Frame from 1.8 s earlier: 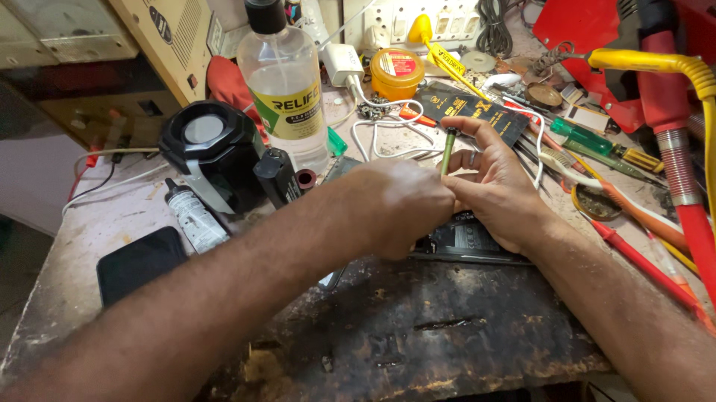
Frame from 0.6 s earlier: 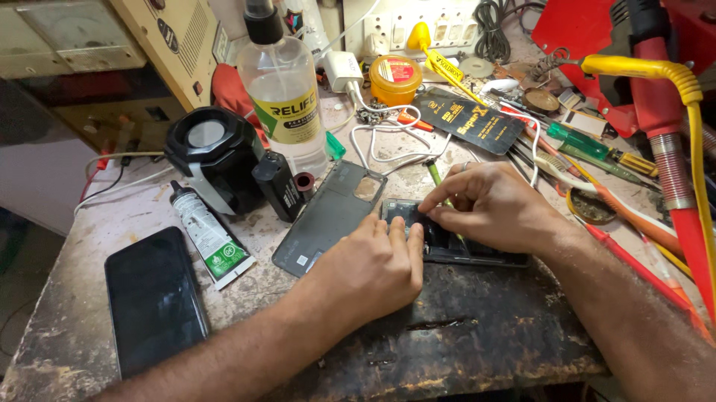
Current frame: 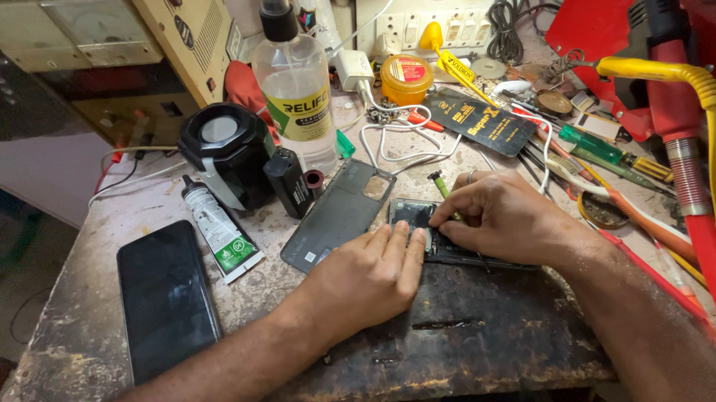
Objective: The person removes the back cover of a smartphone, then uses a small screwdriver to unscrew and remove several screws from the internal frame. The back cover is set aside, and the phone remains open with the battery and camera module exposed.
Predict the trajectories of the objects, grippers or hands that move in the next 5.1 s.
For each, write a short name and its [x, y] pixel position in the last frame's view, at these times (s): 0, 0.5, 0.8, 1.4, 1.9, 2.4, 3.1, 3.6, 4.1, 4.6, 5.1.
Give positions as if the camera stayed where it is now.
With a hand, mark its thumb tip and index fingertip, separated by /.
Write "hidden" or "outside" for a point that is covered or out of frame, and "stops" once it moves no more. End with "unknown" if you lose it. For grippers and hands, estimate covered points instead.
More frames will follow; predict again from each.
small green screwdriver: [452, 208] [452, 222] [450, 220] [428, 211] [457, 166] [462, 160] [460, 151] [454, 155] [457, 153] [461, 142] [438, 161]
black camera lens cover plate: [425, 228] [424, 229] [411, 235] [390, 235] [323, 233] hidden hidden hidden hidden hidden hidden
left hand: [398, 263]/[414, 228] [400, 263]/[410, 228] [397, 274]/[389, 213] [382, 266]/[381, 219] [331, 250]/[316, 222] [406, 282]/[400, 184] [414, 280]/[405, 144] [401, 285]/[400, 144] [412, 278]/[403, 152] [393, 203]/[388, 203] [335, 231]/[347, 226]
right hand: [446, 232]/[434, 221] [425, 258]/[428, 220] [422, 259]/[424, 216] [409, 259]/[402, 218] [452, 171]/[449, 125] [451, 178]/[475, 106] [453, 170]/[483, 110] [450, 170]/[474, 111] [452, 169]/[483, 110] [447, 157]/[495, 100] [433, 174]/[459, 118]

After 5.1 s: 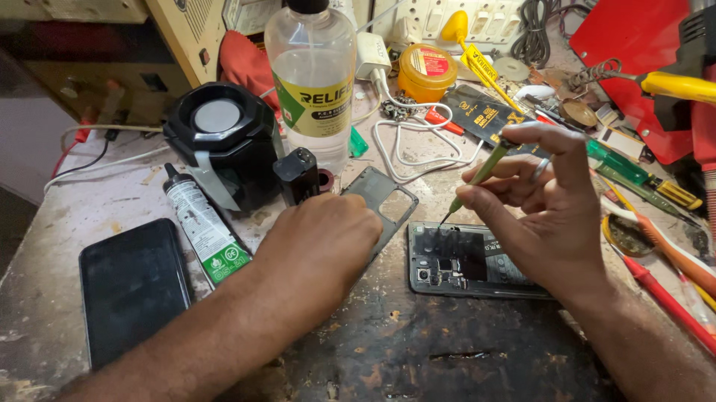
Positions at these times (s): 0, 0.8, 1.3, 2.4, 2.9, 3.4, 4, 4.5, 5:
small green screwdriver: [475, 181] [466, 179] [454, 185] [463, 183] [533, 145] [643, 182] [629, 198] [609, 193] [607, 197]
left hand: [345, 249]/[360, 244] [397, 245]/[381, 240] [382, 240]/[373, 234] [408, 243]/[396, 238] [343, 255]/[350, 239] [459, 317]/[455, 241] [459, 321]/[459, 179] [445, 314]/[456, 183] [446, 316]/[458, 184]
right hand: [466, 195]/[509, 135] [458, 187]/[518, 132] [445, 200]/[487, 145] [453, 193]/[515, 137] [519, 154]/[590, 81] [621, 190]/[712, 137] [610, 208]/[697, 154] [582, 209]/[658, 157] [573, 211]/[651, 162]

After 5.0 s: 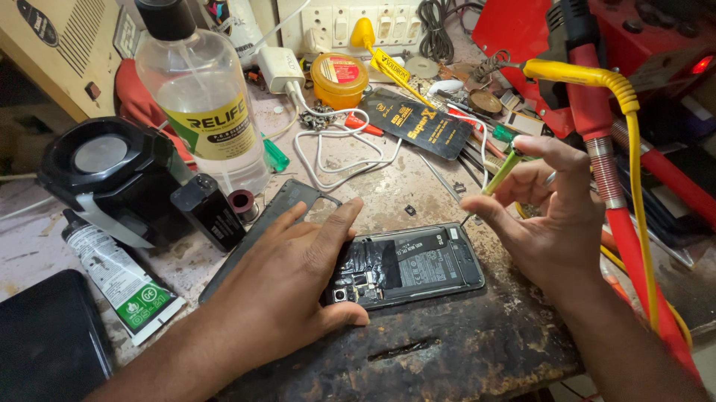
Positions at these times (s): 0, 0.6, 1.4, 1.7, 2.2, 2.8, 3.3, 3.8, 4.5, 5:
small green screwdriver: [494, 182] [492, 182] [482, 182] [489, 180] [488, 186] [477, 199] [480, 196] [477, 193] [497, 196] [492, 200]
left hand: [367, 322]/[357, 192] [365, 317]/[377, 252] [366, 315]/[382, 245] [366, 313]/[381, 254] [365, 316]/[356, 233] [372, 315]/[369, 228] [367, 314]/[381, 254] [367, 310]/[383, 256] [367, 311]/[377, 251] [369, 311]/[380, 251]
right hand: [472, 199]/[520, 146] [479, 199]/[514, 143] [473, 196]/[509, 136] [480, 198]/[518, 137] [474, 213]/[514, 147] [469, 221]/[499, 164] [473, 220]/[507, 158] [464, 227]/[503, 152] [472, 218]/[523, 151] [479, 227]/[516, 162]

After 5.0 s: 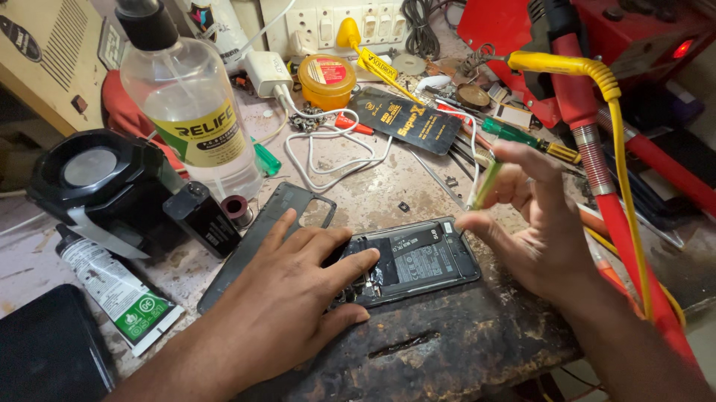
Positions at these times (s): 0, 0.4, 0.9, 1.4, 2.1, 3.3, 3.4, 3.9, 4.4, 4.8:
small green screwdriver: [481, 195] [483, 197] [485, 194] [500, 208] [494, 206] [506, 209] [505, 208] [491, 214] [492, 216] [494, 208]
right hand: [471, 223]/[502, 157] [477, 214]/[501, 155] [480, 218]/[509, 153] [490, 228]/[542, 162] [478, 235]/[531, 161] [477, 230]/[537, 169] [476, 231]/[536, 168] [480, 241]/[512, 177] [481, 236]/[520, 178] [489, 233]/[528, 168]

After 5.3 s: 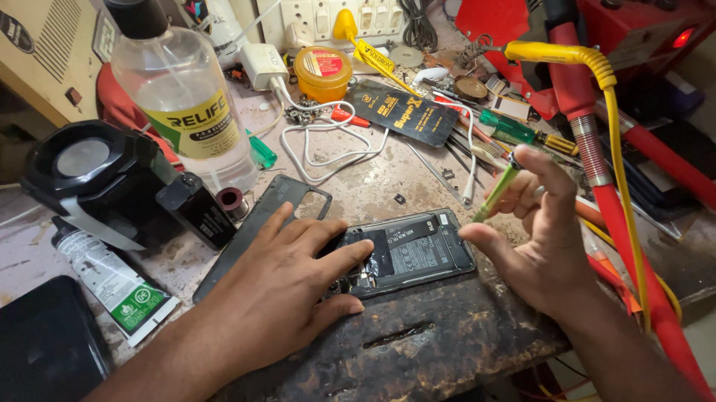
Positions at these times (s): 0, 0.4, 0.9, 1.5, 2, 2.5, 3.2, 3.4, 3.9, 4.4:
small green screwdriver: [490, 201] [509, 194] [502, 222] [501, 228] [490, 231] [492, 235] [502, 228] [499, 234] [501, 236] [530, 218]
left hand: [359, 306]/[366, 243] [359, 304]/[367, 243] [359, 304]/[367, 244] [358, 307]/[368, 245] [359, 307]/[365, 247] [444, 306]/[440, 275] [459, 289]/[461, 266] [461, 289]/[461, 266] [461, 287]/[462, 265] [469, 273]/[460, 272]
right hand: [477, 232]/[525, 158] [494, 221]/[551, 145] [485, 256]/[534, 182] [477, 261]/[531, 194] [483, 260]/[515, 201] [492, 246]/[531, 191] [479, 263]/[530, 189] [486, 267]/[541, 196] [489, 267]/[544, 195] [518, 231]/[577, 168]

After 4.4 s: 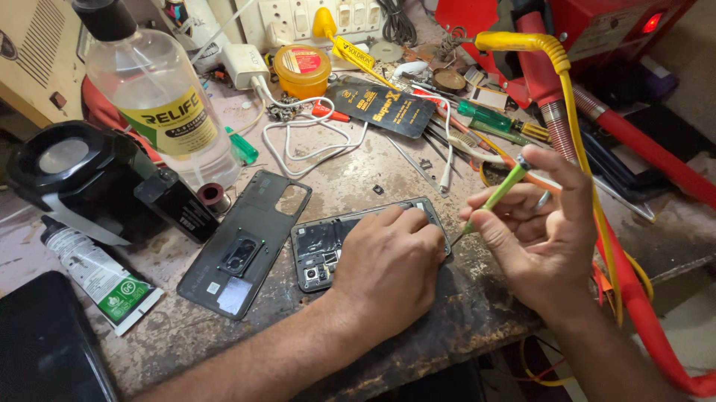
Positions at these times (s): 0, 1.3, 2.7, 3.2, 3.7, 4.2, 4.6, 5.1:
small green screwdriver: [490, 202] [473, 213] [468, 215] [478, 213] [476, 209] [484, 207] [518, 186] [555, 188]
left hand: [435, 257]/[427, 256] [256, 243]/[246, 233] [445, 260]/[437, 245] [449, 256]/[445, 245] [448, 254]/[445, 247] [449, 255]/[446, 249] [449, 252]/[442, 236] [450, 250]/[438, 239]
right hand: [481, 215]/[530, 151] [455, 237]/[498, 176] [467, 229]/[499, 172] [474, 232]/[506, 167] [472, 222]/[507, 155] [468, 226]/[518, 159] [495, 203]/[564, 135] [537, 191]/[626, 147]

